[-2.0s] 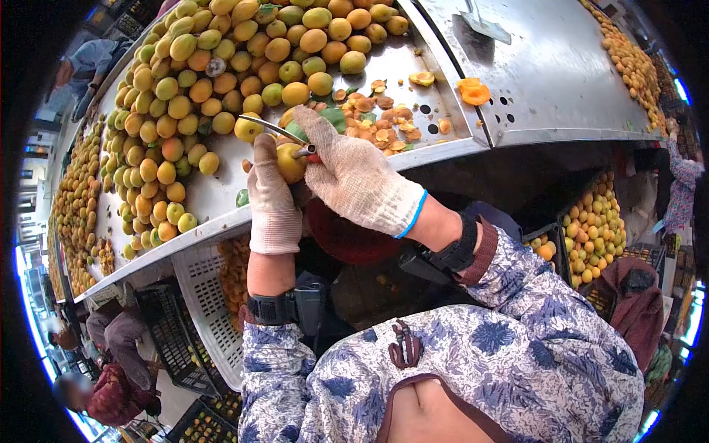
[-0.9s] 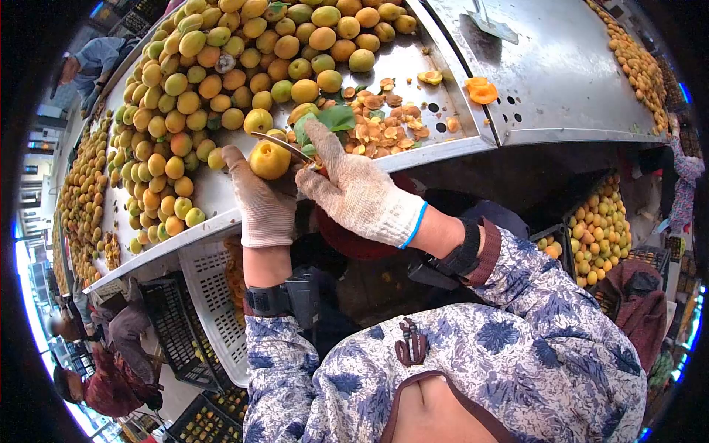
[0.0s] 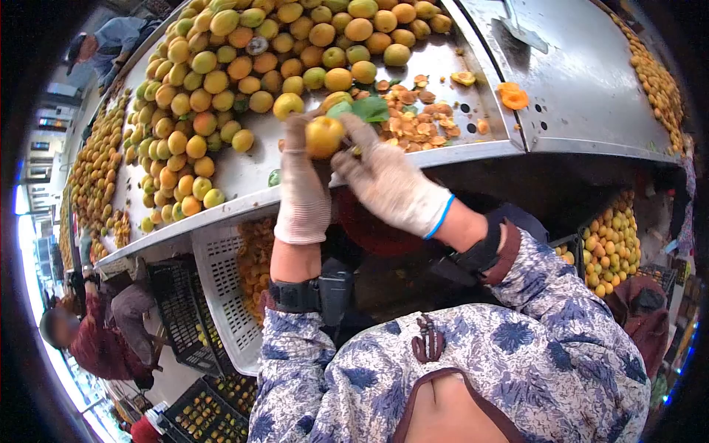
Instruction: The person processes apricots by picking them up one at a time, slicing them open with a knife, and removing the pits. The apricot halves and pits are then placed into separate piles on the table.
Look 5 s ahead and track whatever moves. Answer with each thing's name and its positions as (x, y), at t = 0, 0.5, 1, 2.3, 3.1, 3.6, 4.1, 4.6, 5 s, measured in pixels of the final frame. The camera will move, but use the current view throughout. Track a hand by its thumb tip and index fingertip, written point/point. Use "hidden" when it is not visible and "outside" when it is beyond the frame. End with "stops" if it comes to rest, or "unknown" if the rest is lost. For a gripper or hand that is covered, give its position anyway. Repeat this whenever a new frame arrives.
red-handled curved knife: (352, 152) (352, 146) (350, 143) (385, 148) (394, 159) (471, 98) (459, 101) (459, 99) (466, 93)
yellow-orange apricot: (323, 136) (322, 125) (324, 126) (331, 157) (325, 154) (381, 177) (390, 193) (391, 192) (375, 165)
left hand: (284, 120)/(321, 112) (317, 121)/(328, 111) (338, 123)/(337, 117) (316, 147)/(339, 120) (289, 121)/(330, 130) (360, 129)/(395, 157) (391, 176)/(394, 141) (396, 164)/(392, 155) (364, 132)/(380, 144)
right hand: (338, 157)/(348, 115) (349, 157)/(353, 109) (345, 159)/(351, 110) (371, 169)/(382, 169) (361, 130)/(370, 143) (481, 48)/(461, 64) (423, 86)/(412, 82) (416, 93)/(413, 97) (474, 55)/(466, 75)

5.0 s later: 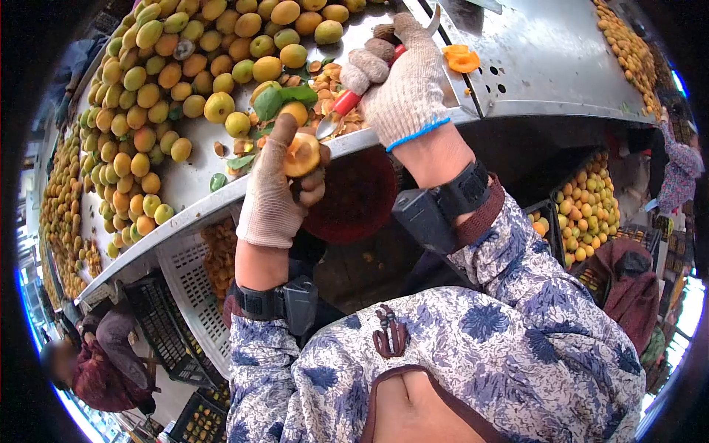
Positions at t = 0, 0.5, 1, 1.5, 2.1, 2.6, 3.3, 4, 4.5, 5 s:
red-handled curved knife: (393, 58) (404, 52) (392, 65) (398, 55) (369, 69) (383, 67) (411, 58) (402, 41) (351, 66) (298, 101)
orange apricot half: (294, 113) (294, 113) (294, 113) (279, 105) hidden hidden hidden hidden hidden hidden
sprig of green leaves: (279, 100) (279, 100) (279, 100) (279, 100) (279, 100) (300, 109) outside (344, 35) (366, 51) (366, 51)
left hand: (282, 121)/(304, 131) (227, 107)/(230, 110) (253, 131)/(242, 120) (286, 118)/(270, 107) (180, 207)/(167, 187) (265, 130)/(257, 122) (212, 1)/outside (269, 74)/(267, 58) (218, 75)/(223, 72) (204, 140)/(240, 125)
right hand: (400, 14)/(392, 38) (400, 12)/(391, 29) (394, 15)/(385, 31) (386, 20)/(385, 37) (360, 35)/(357, 46) (371, 25)/(365, 42) (414, 14)/(405, 23) (403, 14)/(390, 17) (332, 74)/(336, 51) (287, 126)/(274, 77)

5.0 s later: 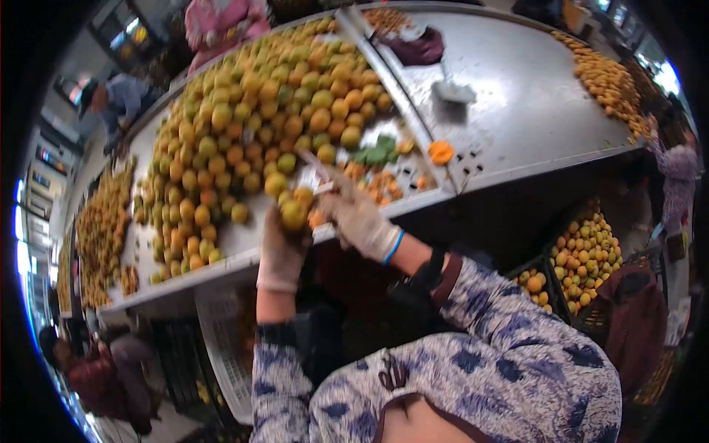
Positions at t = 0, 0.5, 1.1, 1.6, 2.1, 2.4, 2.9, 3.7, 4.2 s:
red-handled curved knife: (331, 187) (315, 198) (311, 210) (309, 216) (306, 227) (303, 229) (300, 216) (307, 224) (309, 229)
yellow apricot: (294, 214) (294, 206) (295, 214) (292, 222) (281, 217) (279, 218) (273, 210) (292, 214) (291, 216)
left hand: (270, 204)/(293, 199) (273, 191)/(297, 193) (273, 198)/(297, 199) (275, 202)/(295, 205) (252, 206)/(286, 199) (248, 208)/(281, 200) (269, 204)/(281, 194) stops
right hand: (325, 202)/(318, 172) (315, 211)/(312, 179) (309, 221)/(308, 183) (304, 230)/(301, 213) (300, 235)/(308, 198) (299, 238)/(307, 200) (293, 226)/(301, 198) (301, 231)/(307, 205) (304, 237)/(309, 203)

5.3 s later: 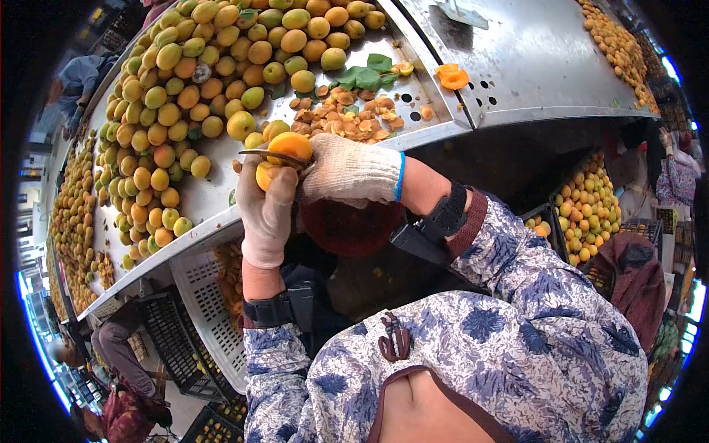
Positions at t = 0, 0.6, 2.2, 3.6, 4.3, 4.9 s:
red-handled curved knife: (307, 167) (319, 161) (365, 99) (288, 147) (306, 137) (383, 88)
yellow apricot: (271, 174) (264, 164) (327, 201) (278, 169) (304, 169) hidden
orange apricot half: (290, 148) (288, 125) (277, 171) stops
left hand: (288, 168)/(280, 147) (254, 158)/(275, 134) (307, 152)/(339, 181) (240, 146)/(278, 140) (269, 140)/(293, 134) (269, 124)/(247, 123)
right hand: (304, 196)/(301, 189) (287, 165)/(293, 162) (346, 68)/(328, 87) (280, 148)/(290, 145) (300, 149)/(310, 133) (355, 66)/(363, 64)

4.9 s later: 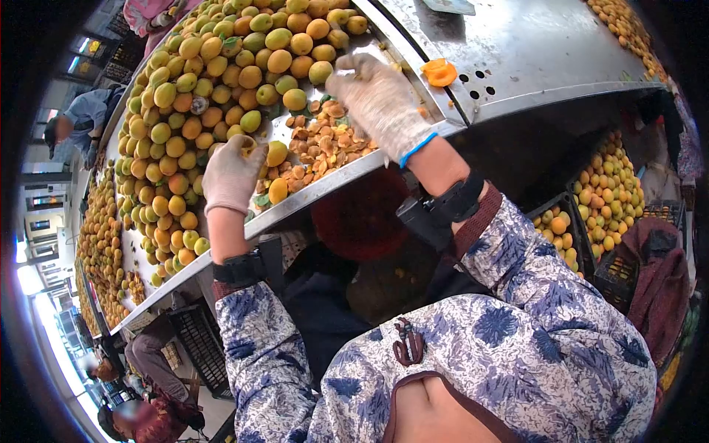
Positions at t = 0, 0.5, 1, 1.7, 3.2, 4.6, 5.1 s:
red-handled curved knife: (360, 100) (344, 89) (331, 93) (303, 107) (278, 178) stops
orange apricot half: (278, 190) (274, 184) (238, 302) hidden hidden hidden hidden
yellow-green apricot: (275, 153) (275, 153) (275, 153) (250, 153) (265, 191) (250, 182) (250, 181)
left hand: (262, 149)/(244, 149) (283, 189)/(257, 199) (212, 265)/(194, 248) (257, 165)/(253, 140) (242, 187)/(262, 176) (231, 188)/(256, 166) (229, 183)/(256, 161)
right hand: (326, 84)/(338, 79) (320, 98)/(330, 94) (313, 98)/(317, 91) (299, 124)/(298, 128) (283, 192)/(283, 165) (269, 197)/(278, 164) (273, 200)/(279, 166)

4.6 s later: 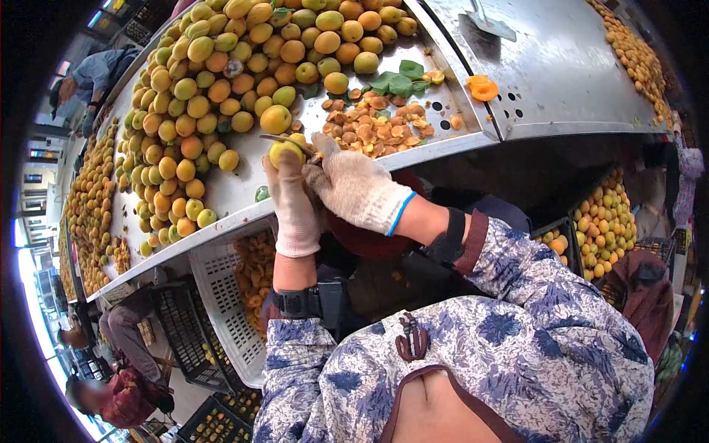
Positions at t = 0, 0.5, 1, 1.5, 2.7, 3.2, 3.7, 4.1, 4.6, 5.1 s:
red-handled curved knife: (314, 157) (319, 159) (317, 161) (318, 180) (335, 176) (340, 167) (347, 161) (359, 136) (412, 105) (418, 108)
yellow-green apricot: (286, 154) (287, 153) (292, 155) (300, 163) (313, 166) (309, 176) (315, 178) (312, 175) (346, 186) (351, 190)
yellow-orange apricot half: hidden hidden hidden hidden hidden (325, 147) (324, 141) (339, 124) (341, 133) (341, 133)
left hand: (271, 154)/(295, 138) (271, 148)/(297, 133) (266, 154)/(296, 137) (288, 155)/(296, 152) (326, 162)/(315, 154) (322, 168)/(318, 159) (303, 166)/(313, 157) (295, 148)/(314, 145) (316, 141)/(354, 156) (321, 145)/(343, 146)
right hand: (309, 172)/(321, 141) (314, 175)/(323, 142) (311, 179)/(322, 130) (323, 192)/(325, 145) (338, 183)/(336, 166) (344, 196)/(346, 191) (348, 188)/(353, 183) (349, 152)/(354, 146) (414, 59)/(385, 74) (379, 89)/(370, 92)

